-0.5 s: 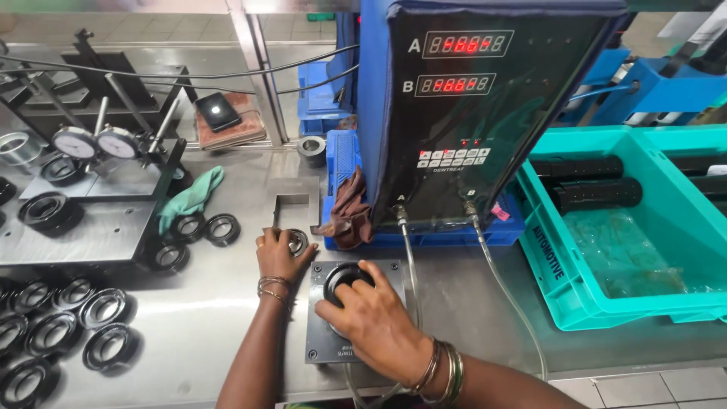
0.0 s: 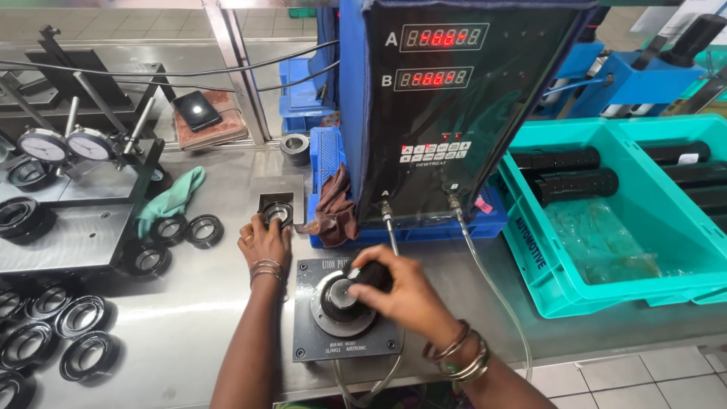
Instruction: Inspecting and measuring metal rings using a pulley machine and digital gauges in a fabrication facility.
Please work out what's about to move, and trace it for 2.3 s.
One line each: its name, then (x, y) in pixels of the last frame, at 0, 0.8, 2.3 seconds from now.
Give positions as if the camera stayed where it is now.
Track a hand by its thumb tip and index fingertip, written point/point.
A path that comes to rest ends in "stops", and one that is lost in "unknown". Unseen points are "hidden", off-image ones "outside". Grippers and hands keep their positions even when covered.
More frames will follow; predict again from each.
black metal ring: (368, 281) (413, 263) (408, 266)
black metal ring: (276, 215) (346, 298) (345, 300)
left hand: (290, 231)/(280, 225) (369, 321)/(343, 277) (289, 306)/(269, 273)
right hand: (352, 299)/(356, 272) (410, 261)/(412, 245) (397, 262)/(410, 256)

